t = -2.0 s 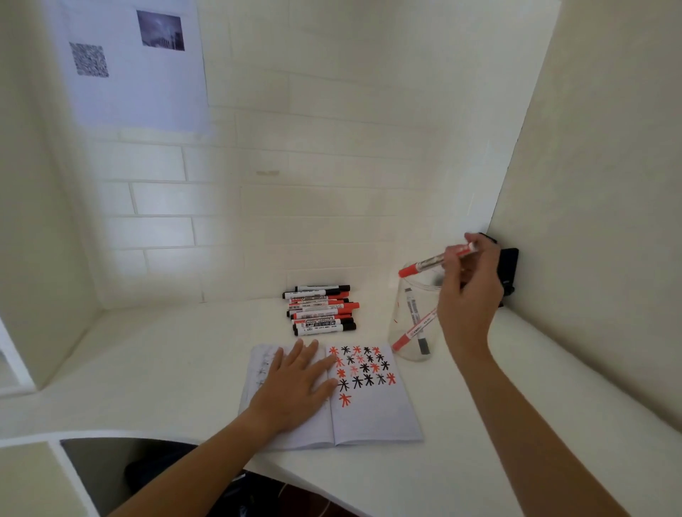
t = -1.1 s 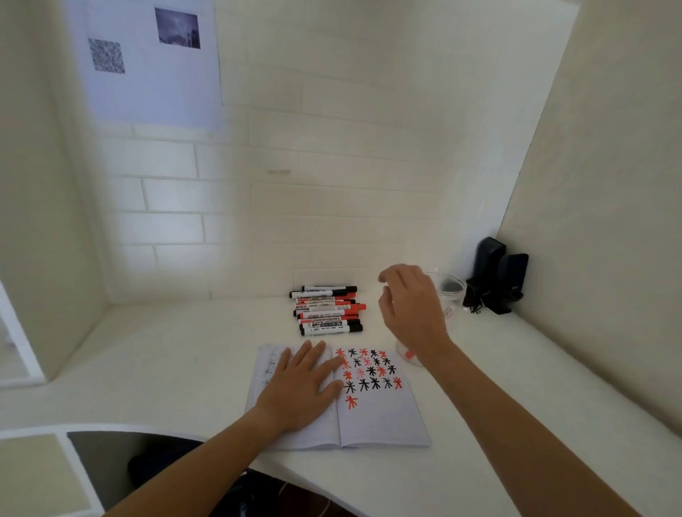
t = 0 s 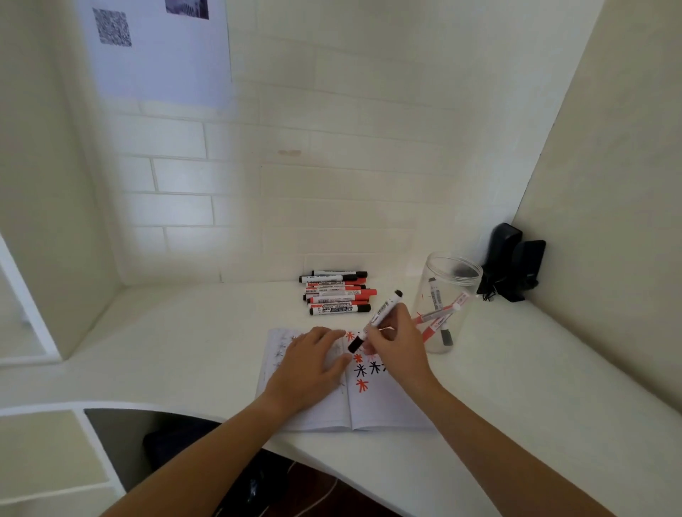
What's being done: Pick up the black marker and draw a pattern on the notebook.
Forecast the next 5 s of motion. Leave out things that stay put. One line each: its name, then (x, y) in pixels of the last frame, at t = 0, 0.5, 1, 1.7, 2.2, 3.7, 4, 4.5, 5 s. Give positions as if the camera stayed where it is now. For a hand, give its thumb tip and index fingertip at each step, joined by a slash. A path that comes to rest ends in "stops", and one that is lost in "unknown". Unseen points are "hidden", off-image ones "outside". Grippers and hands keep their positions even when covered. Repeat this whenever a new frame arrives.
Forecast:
black-capped white marker: (375, 322) (367, 351) (354, 367) (361, 359) (397, 344) (416, 362) (412, 364) (411, 363) (419, 361)
left hand: (348, 352)/(346, 331) (343, 350)/(345, 350) (346, 364)/(342, 373) (344, 351)/(342, 360) (354, 375)/(354, 345) stops
right hand: (368, 327)/(375, 317) (385, 348)/(389, 352) (351, 371)/(355, 369) (360, 362)/(367, 350) (406, 353)/(400, 333) (392, 366)/(399, 377) (389, 369)/(399, 379) (383, 363)/(394, 376) (391, 363)/(398, 375)

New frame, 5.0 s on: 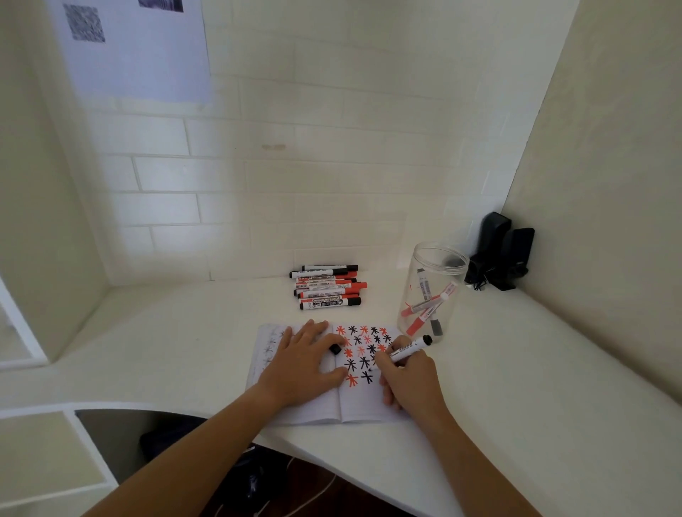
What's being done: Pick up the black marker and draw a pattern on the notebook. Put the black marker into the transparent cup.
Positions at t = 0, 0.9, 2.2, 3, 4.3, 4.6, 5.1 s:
black-capped white marker: (407, 351) (395, 356) (363, 358) (429, 258) (425, 305) stops
black-capped white marker: (330, 303) (330, 303) (330, 303) (330, 303) (328, 302) (327, 306) (364, 307)
left hand: (346, 368)/(345, 339) (331, 353)/(343, 347) (332, 344)/(339, 351) (340, 353)/(344, 332) (338, 351)/(343, 331) (337, 351)/(343, 330) (339, 343)/(339, 320)
right hand: (380, 354)/(387, 366) (376, 348)/(378, 354) (359, 366)/(366, 362) (448, 255)/(454, 241) (358, 297)/(346, 289) (349, 301)/(346, 294) (349, 319)/(353, 321)

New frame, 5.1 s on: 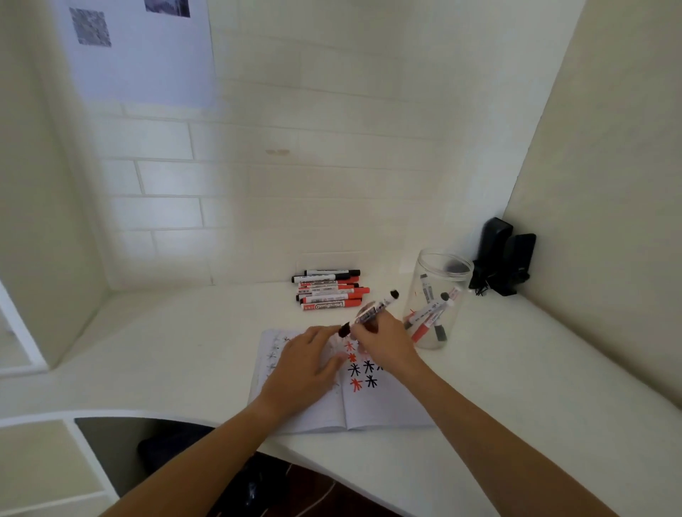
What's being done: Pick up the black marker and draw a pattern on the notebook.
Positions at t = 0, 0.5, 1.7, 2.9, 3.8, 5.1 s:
black-capped white marker: (369, 313) (358, 349) (405, 346) (420, 359) stops
left hand: (343, 350)/(343, 326) (339, 350)/(338, 350) (348, 369)/(351, 347) (350, 372)/(351, 347) (349, 371)/(350, 348) (345, 362)/(350, 345)
right hand: (353, 325)/(357, 327) (370, 340)/(374, 346) (411, 344)/(396, 325) (392, 363)/(401, 373) stops

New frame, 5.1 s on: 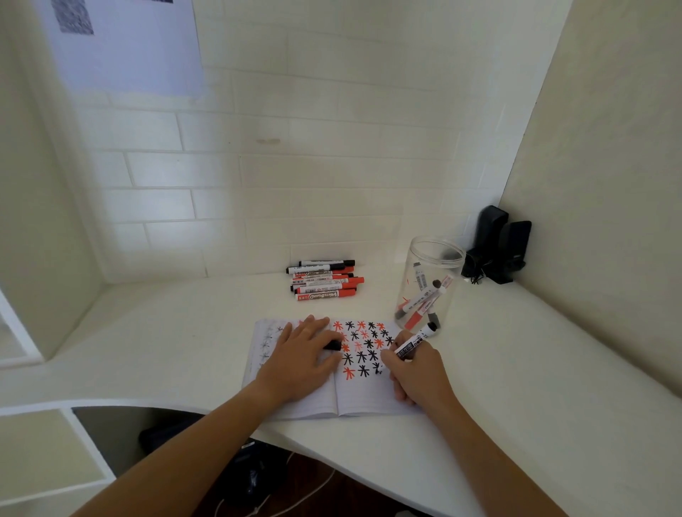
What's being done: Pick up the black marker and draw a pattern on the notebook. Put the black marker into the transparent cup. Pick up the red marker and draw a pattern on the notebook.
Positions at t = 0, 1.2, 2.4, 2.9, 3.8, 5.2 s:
black-capped white marker: (412, 342) (369, 345) (400, 292) (423, 271) (414, 291) (414, 291)
red-capped white marker: (326, 294) (326, 294) (326, 294) (326, 294) (321, 293) (353, 344)
left hand: (338, 350)/(343, 334) (333, 351)/(343, 340) (341, 347)/(340, 317) (338, 350)/(342, 328) (337, 348)/(342, 326) (335, 337)/(334, 346)
right hand: (387, 352)/(396, 364) (382, 336)/(372, 339) (412, 289)/(421, 284) (431, 243)/(429, 251) (342, 290)/(334, 279) (364, 335)/(371, 342)

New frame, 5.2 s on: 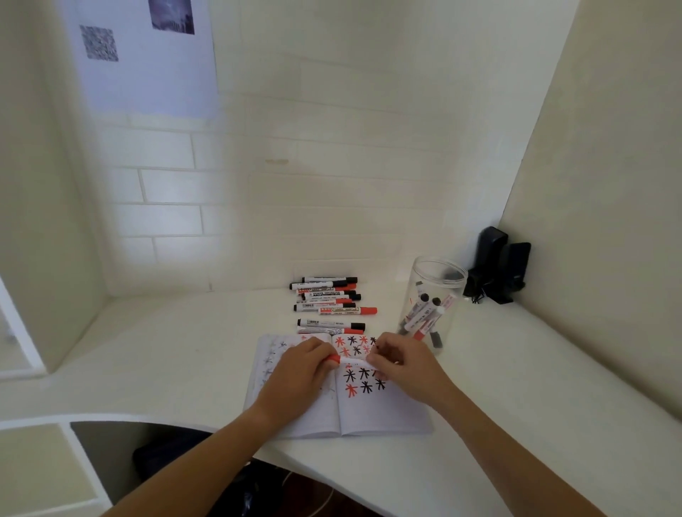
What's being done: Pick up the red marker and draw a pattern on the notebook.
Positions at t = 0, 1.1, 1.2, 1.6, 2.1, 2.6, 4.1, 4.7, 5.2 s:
red-capped white marker: (357, 362) (375, 346) (388, 342) (408, 328) (427, 357) (423, 364) (425, 361) (421, 365) (397, 358)
left hand: (339, 355)/(337, 364) (330, 355)/(331, 340) (331, 358)/(334, 345) (337, 371)/(332, 336) (345, 379)/(332, 336) (346, 380)/(332, 337) (346, 379)/(333, 337) (344, 377)/(333, 337) (324, 361)/(334, 354)
right hand: (368, 354)/(374, 360) (371, 360)/(374, 329) (387, 354)/(383, 321) (403, 347)/(396, 328) (394, 359)/(400, 368) (394, 367)/(400, 379) (399, 372)/(407, 382) (395, 372)/(402, 383) (377, 350)/(369, 349)

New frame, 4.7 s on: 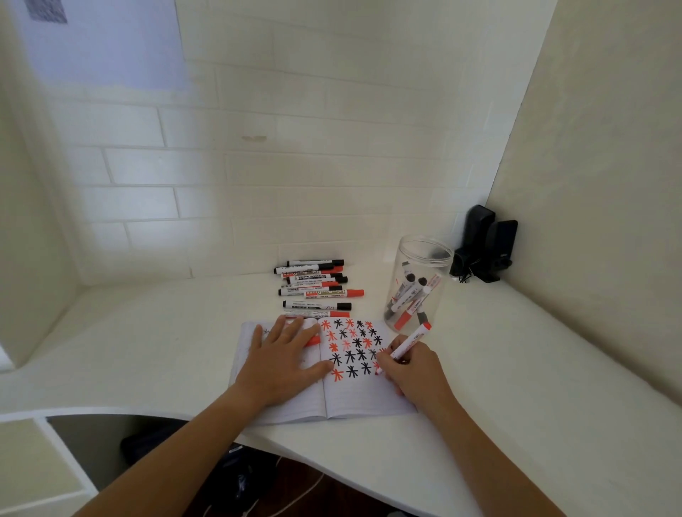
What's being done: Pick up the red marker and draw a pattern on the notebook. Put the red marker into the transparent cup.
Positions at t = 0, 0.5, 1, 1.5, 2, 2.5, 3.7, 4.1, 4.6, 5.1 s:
red-capped white marker: (406, 345) (382, 339) (346, 347) (343, 345) (341, 350) (337, 353) (433, 222) (405, 292) (400, 290) (400, 290)
left hand: (329, 360)/(318, 320) (309, 345)/(319, 338) (312, 351)/(325, 343) (315, 341)/(317, 349) (314, 343)/(311, 354) (314, 341)/(314, 354) (326, 358)/(330, 330) stops
right hand: (381, 353)/(387, 364) (362, 332)/(354, 332) (331, 343)/(330, 345) (345, 350)/(346, 344) (341, 353)/(341, 351) (335, 354)/(335, 352) (449, 212)/(453, 211) (408, 239)/(413, 269) (350, 282)/(345, 280) (335, 306)/(337, 301)

